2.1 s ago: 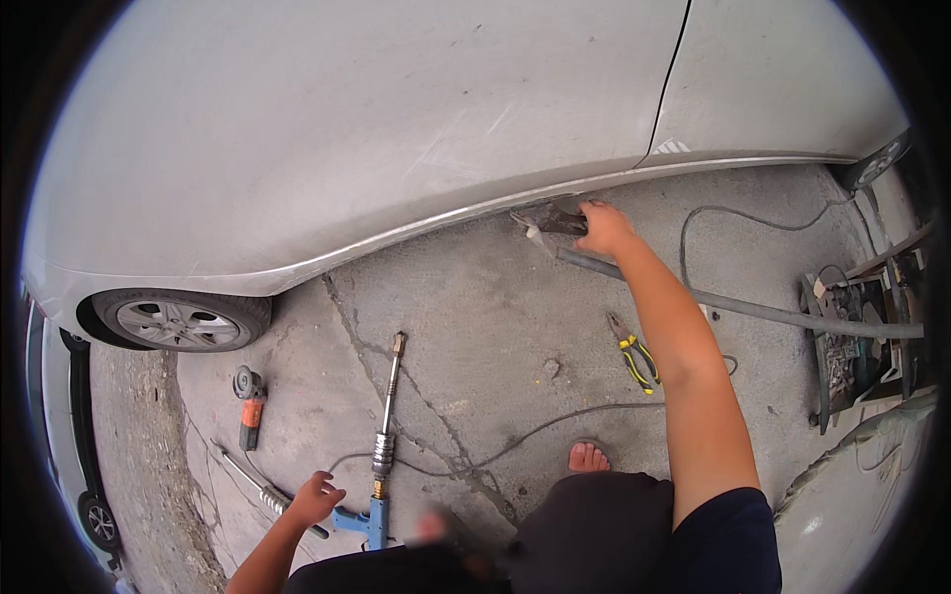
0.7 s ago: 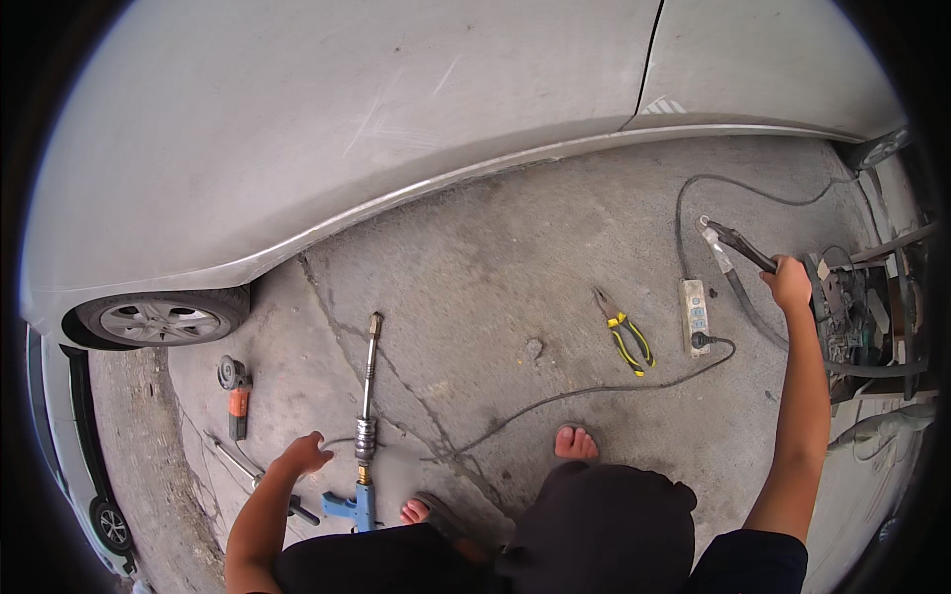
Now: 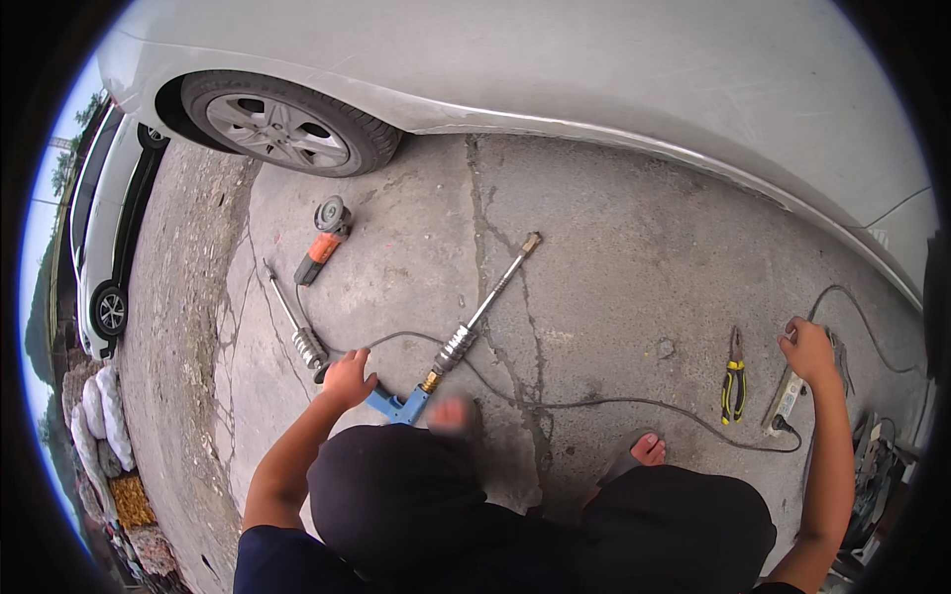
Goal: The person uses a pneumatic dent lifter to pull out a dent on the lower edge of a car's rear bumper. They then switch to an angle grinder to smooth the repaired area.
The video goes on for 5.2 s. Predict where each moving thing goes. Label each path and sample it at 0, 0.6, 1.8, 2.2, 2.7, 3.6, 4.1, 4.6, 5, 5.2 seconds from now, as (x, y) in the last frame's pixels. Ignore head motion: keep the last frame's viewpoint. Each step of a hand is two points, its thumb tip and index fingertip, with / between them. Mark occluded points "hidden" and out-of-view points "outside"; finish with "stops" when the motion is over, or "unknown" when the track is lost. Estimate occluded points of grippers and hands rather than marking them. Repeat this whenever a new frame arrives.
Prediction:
dent puller with blue pistol grip: (456, 346) (456, 346) (285, 413) (309, 444) hidden hidden hidden hidden hidden hidden
orange angle grinder: (324, 242) (324, 242) (324, 242) (324, 242) (307, 234) (728, 349) (716, 292) (699, 240) (708, 229) (684, 234)
left hand: (371, 373)/(362, 348) (354, 268)/(335, 242) (299, 409)/(281, 408) (300, 435)/(289, 437) (315, 267)/(304, 250) (641, 358)/(644, 316) (607, 328)/(625, 278) (574, 257)/(604, 216) (617, 257)/(619, 207) (586, 260)/(591, 211)
right hand: (785, 344)/(793, 336) (758, 475)/(767, 476) (655, 397)/(665, 386) (659, 419)/(670, 409) (631, 450)/(640, 444) (730, 355)/(710, 277) (719, 266)/(705, 240) (707, 227)/(698, 206) (709, 212)/(701, 191) (682, 210)/(676, 192)

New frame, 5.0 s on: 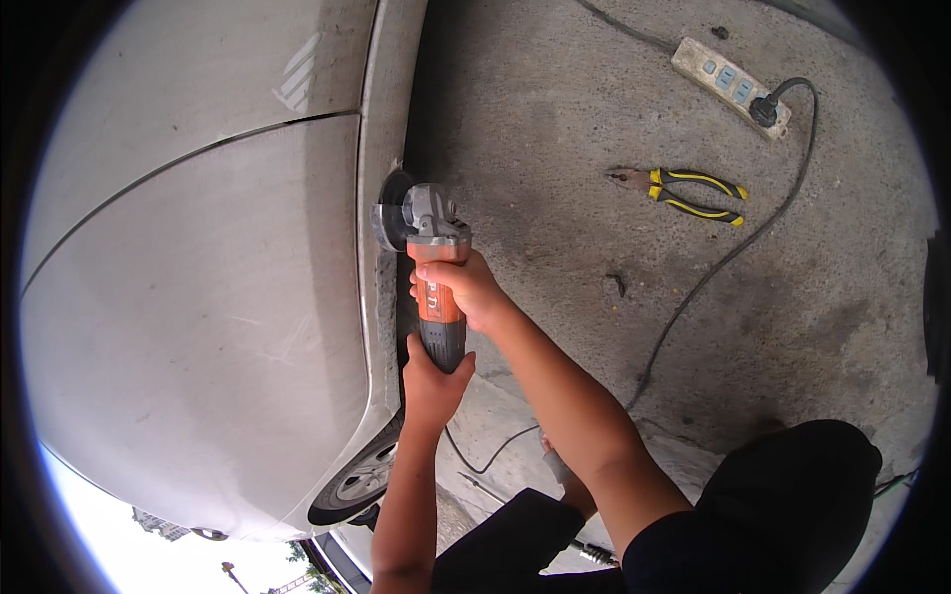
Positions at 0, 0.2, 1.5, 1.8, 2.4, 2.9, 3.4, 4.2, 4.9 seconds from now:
orange angle grinder: (435, 276) (437, 311) (428, 308) (427, 321) (417, 308) (419, 304) (428, 319) (429, 340) (425, 291)
left hand: (472, 356)/(433, 341) (470, 381)/(433, 365) (459, 372)/(418, 361) (454, 388)/(416, 377) (436, 376)/(400, 365) (450, 372)/(411, 360) (455, 385)/(417, 374) (456, 396)/(421, 385) (454, 368)/(416, 355)
right hand: (420, 270)/(414, 256) (420, 304)/(414, 292) (406, 305)/(399, 290) (408, 317)/(405, 305) (398, 306)/(393, 291) (399, 314)/(394, 293) (409, 319)/(403, 302) (409, 337)/(407, 324) (406, 298)/(400, 281)

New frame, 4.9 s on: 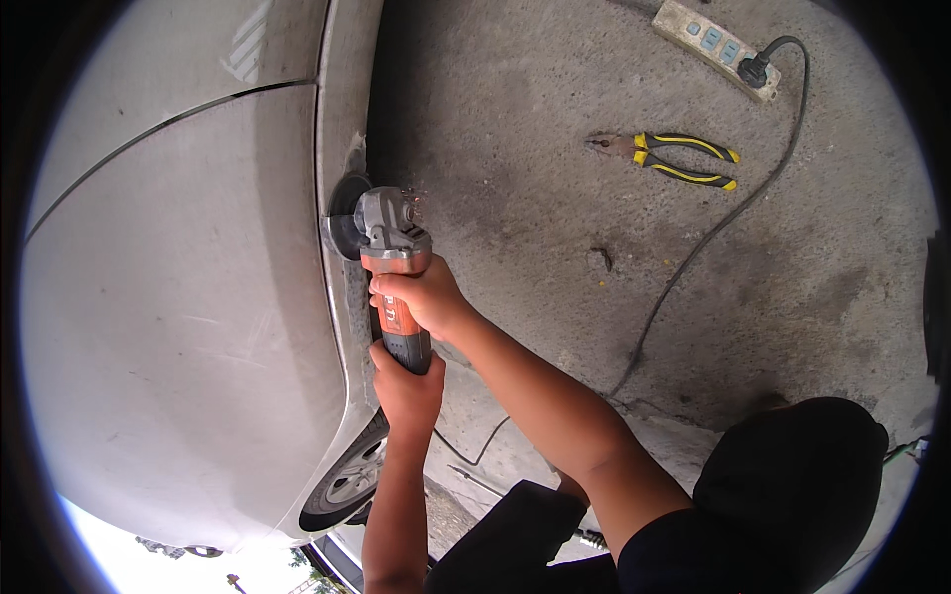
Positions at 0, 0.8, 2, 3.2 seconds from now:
orange angle grinder: (395, 279) (397, 264) (416, 367) (406, 337)
left hand: (432, 359)/(392, 348) (431, 350)/(389, 338) (445, 425)/(414, 419) (433, 404)/(399, 396)
right hand: (375, 287)/(369, 270) (376, 267)/(373, 255) (397, 366)/(395, 358) (389, 333)/(387, 328)

